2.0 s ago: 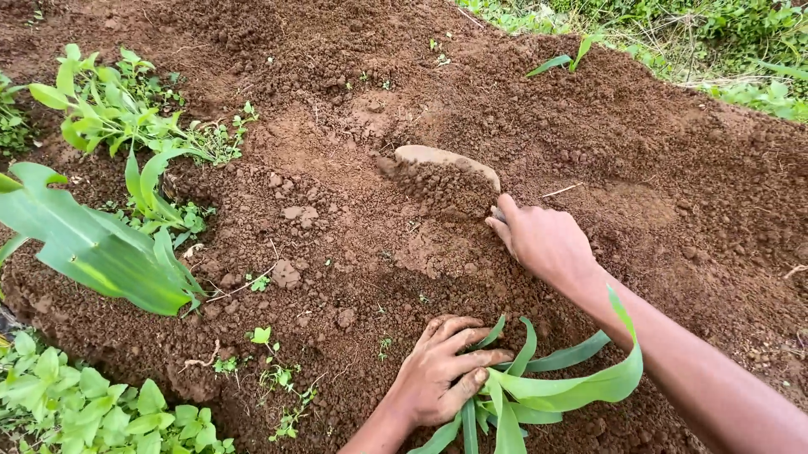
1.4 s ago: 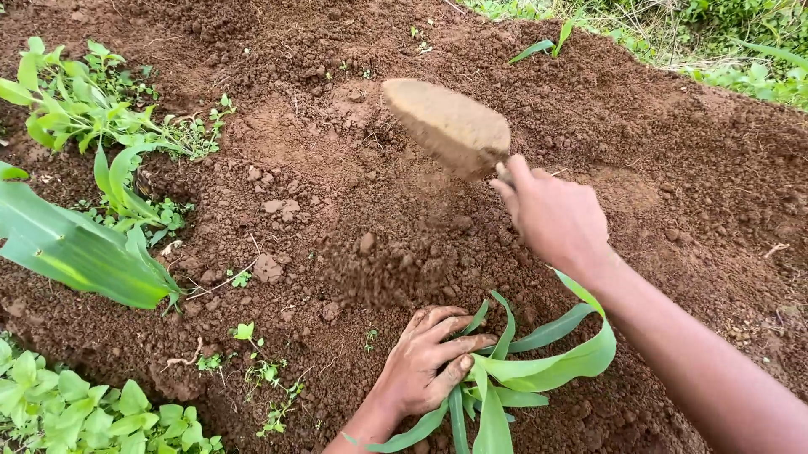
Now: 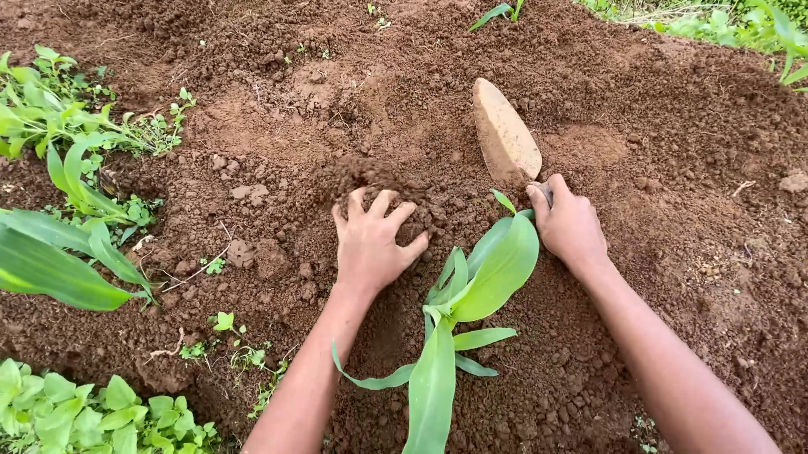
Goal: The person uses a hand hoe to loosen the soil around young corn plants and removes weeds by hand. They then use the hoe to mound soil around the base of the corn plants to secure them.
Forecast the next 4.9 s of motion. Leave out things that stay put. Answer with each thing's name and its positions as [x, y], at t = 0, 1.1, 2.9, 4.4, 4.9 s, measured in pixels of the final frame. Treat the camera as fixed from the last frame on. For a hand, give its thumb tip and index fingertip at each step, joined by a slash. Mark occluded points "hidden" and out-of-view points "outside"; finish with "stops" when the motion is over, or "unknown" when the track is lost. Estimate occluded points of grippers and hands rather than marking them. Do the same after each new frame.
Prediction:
left hand: [426, 238]/[410, 212] [439, 272]/[457, 244] unknown

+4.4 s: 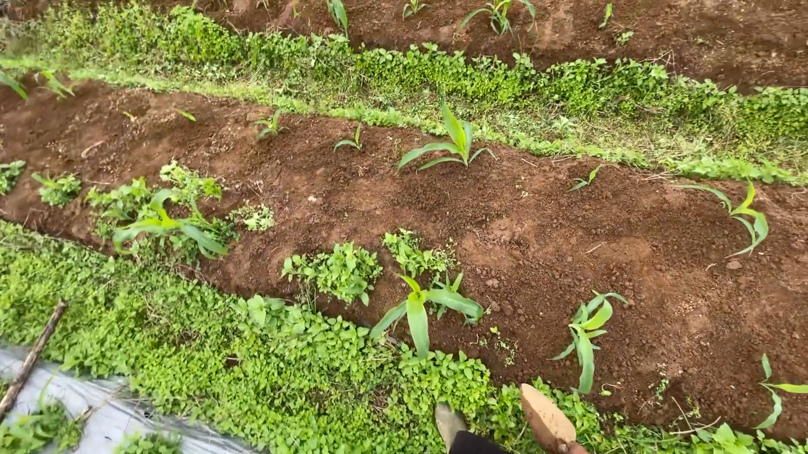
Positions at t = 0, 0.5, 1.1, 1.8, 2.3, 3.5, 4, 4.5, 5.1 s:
metal hand trowel with wooden handle: hidden hidden [484, 422] [432, 297] [431, 289] stops
small dark green weed tuft: [424, 305] [424, 305] [424, 305] [424, 305] [424, 305] [430, 303] [423, 307] [415, 361] hidden

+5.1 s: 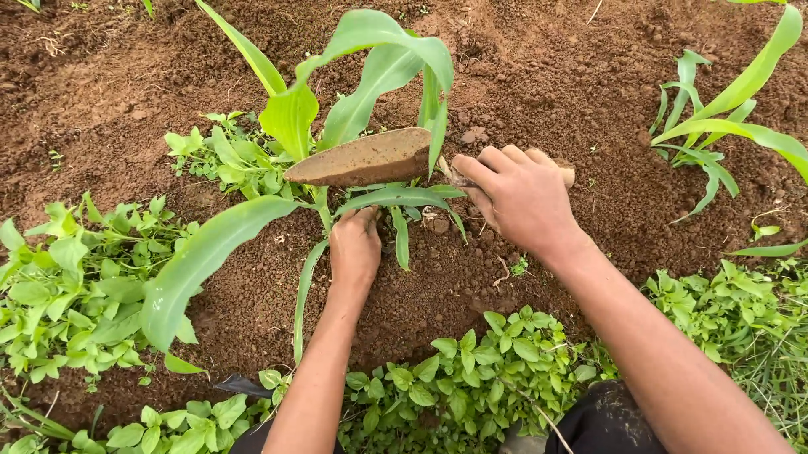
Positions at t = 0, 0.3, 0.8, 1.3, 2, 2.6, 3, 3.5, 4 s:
metal hand trowel with wooden handle: [369, 158] [463, 147] [507, 243] [463, 152] [463, 149] [455, 144] [449, 147] [449, 149] [453, 154]
left hand: [370, 222]/[378, 215] [365, 261]/[375, 261] [374, 253]/[377, 258] [384, 217]/[386, 198] [417, 222]/[410, 213] [402, 209]/[401, 184] [401, 204]/[407, 199] [377, 224]/[370, 225] [419, 231]/[414, 238]
right hand: [465, 186]/[461, 167] [522, 186]/[517, 164] [599, 277]/[567, 254] [525, 208]/[524, 184] [527, 203]/[523, 181] [513, 193]/[505, 167] [508, 195]/[499, 170] [511, 197]/[502, 176] [514, 202]/[509, 184]

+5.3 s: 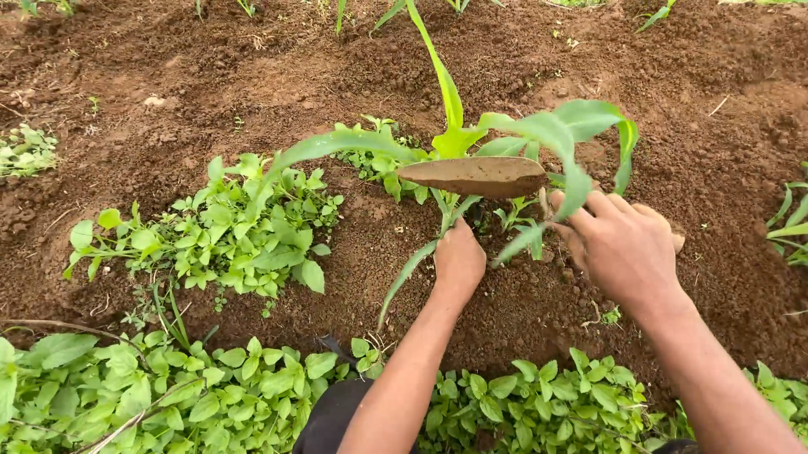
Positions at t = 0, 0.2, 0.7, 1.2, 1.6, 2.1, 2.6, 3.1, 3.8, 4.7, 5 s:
metal hand trowel with wooden handle: [480, 175] [480, 169] [480, 172] [484, 168] [485, 168] [485, 169] [486, 173] [490, 172] [496, 174] [488, 192] [499, 195]
broad-leaved weed clump: [394, 170] [394, 170] [394, 170] [394, 170] [394, 170] [394, 170] [394, 170] [394, 170] [394, 170] [394, 170] [429, 145]
left hand: [465, 246]/[458, 223] [465, 240]/[461, 224] [454, 235]/[459, 229] [487, 243]/[479, 262] [476, 246]/[475, 234] [477, 235]/[469, 239] [485, 236]/[477, 240] [490, 236]/[476, 243] [439, 294]/[430, 305] [422, 211]/[369, 183] [454, 190]/[417, 152]
right hand: [552, 230]/[548, 201] [556, 226]/[548, 193] [544, 226]/[544, 200] [552, 224]/[548, 196] [547, 222]/[553, 194] [555, 224]/[553, 198] [551, 227]/[556, 204] [555, 226]/[559, 203] [565, 228]/[565, 202] [517, 290]/[529, 259] [525, 294]/[541, 258]

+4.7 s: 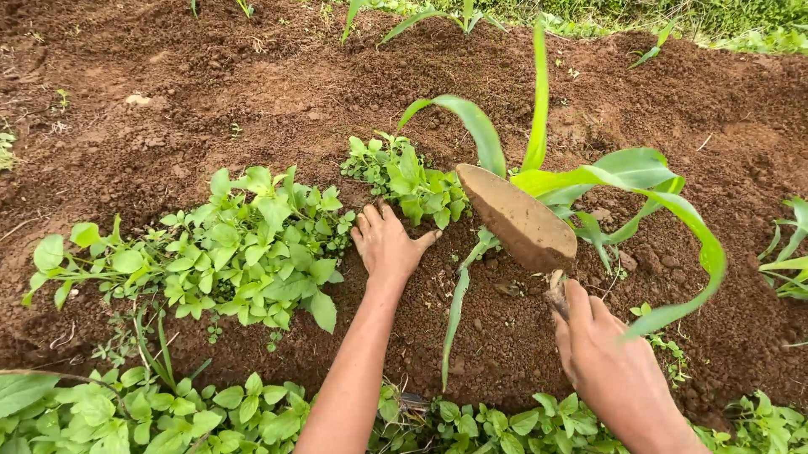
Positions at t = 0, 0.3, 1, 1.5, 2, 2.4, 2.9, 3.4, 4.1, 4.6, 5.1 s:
metal hand trowel with wooden handle: [521, 222] [528, 224] [533, 218] [535, 220] [539, 219] [540, 223] [543, 222] [541, 208] [525, 182] [524, 179] [517, 179]
broad-leaved weed clump: [425, 189] [451, 167] [468, 183] [424, 166] [448, 308] hidden hidden hidden hidden hidden hidden
small-leaved weed bunch: [372, 159] [372, 159] [372, 159] [372, 159] [372, 159] [372, 159] [416, 159] [425, 174] hidden hidden [395, 213]
left hand: [437, 235]/[381, 203] [467, 213]/[430, 173] [463, 202]/[457, 191] [438, 205]/[438, 220] [418, 336]/[418, 343] [416, 251]/[399, 237] [416, 176]/[407, 165] [420, 185]/[424, 202] [451, 222]/[444, 217] [445, 212]/[435, 217] [408, 240]/[388, 215]
right hand: [554, 325]/[565, 293] [560, 329]/[572, 291] [566, 321]/[576, 287] [570, 319]/[580, 285] [572, 320]/[582, 288] [575, 321]/[582, 289] [581, 327]/[593, 287] [590, 295]/[597, 263] [596, 235]/[590, 214] [591, 234]/[589, 217] [584, 232]/[581, 211]

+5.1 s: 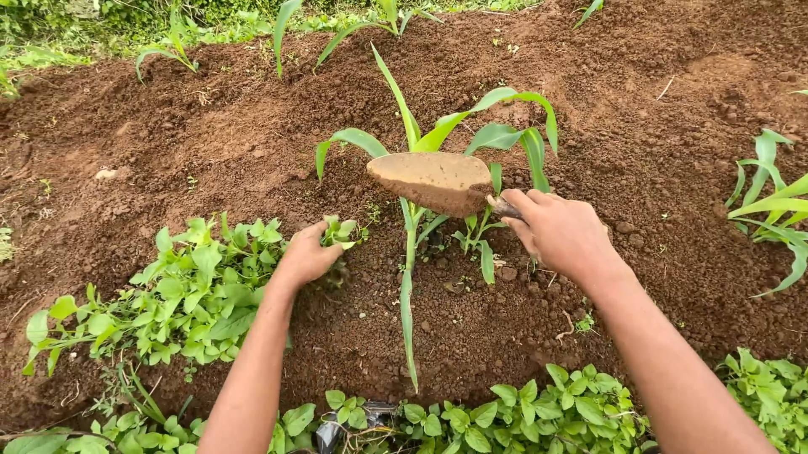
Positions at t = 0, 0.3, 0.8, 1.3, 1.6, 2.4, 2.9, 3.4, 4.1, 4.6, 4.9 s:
metal hand trowel with wooden handle: [437, 182] [433, 180] [432, 181] [426, 188] [513, 112] [566, 103] [554, 125] [551, 125] [550, 120] [549, 121] [530, 110]
small-leaved weed bunch: [338, 233] [370, 206] [373, 341] [357, 423] hidden hidden hidden hidden hidden hidden hidden
tiny weed sprigs: hidden hidden hidden [375, 218] [375, 218] [375, 218] [437, 196] [403, 155] [441, 188] [365, 156] [352, 127]
left hand: [351, 258]/[335, 236] [369, 223]/[368, 195] [371, 357]/[381, 320] [379, 235]/[382, 227] [380, 252]/[377, 253] [447, 211]/[445, 166] [434, 200]/[444, 199] [426, 169]/[404, 151] [452, 200]/[430, 198] [375, 152]/[374, 167] [387, 143]/[366, 125]
right hand: [511, 222]/[506, 201] [507, 221]/[502, 200] [508, 222]/[502, 204] [505, 230]/[506, 207] [605, 187]/[610, 168] [608, 168]/[613, 150] [590, 181]/[595, 163] [589, 176]/[599, 161] [587, 172]/[599, 158] [586, 173]/[595, 157] [570, 158]/[577, 144]

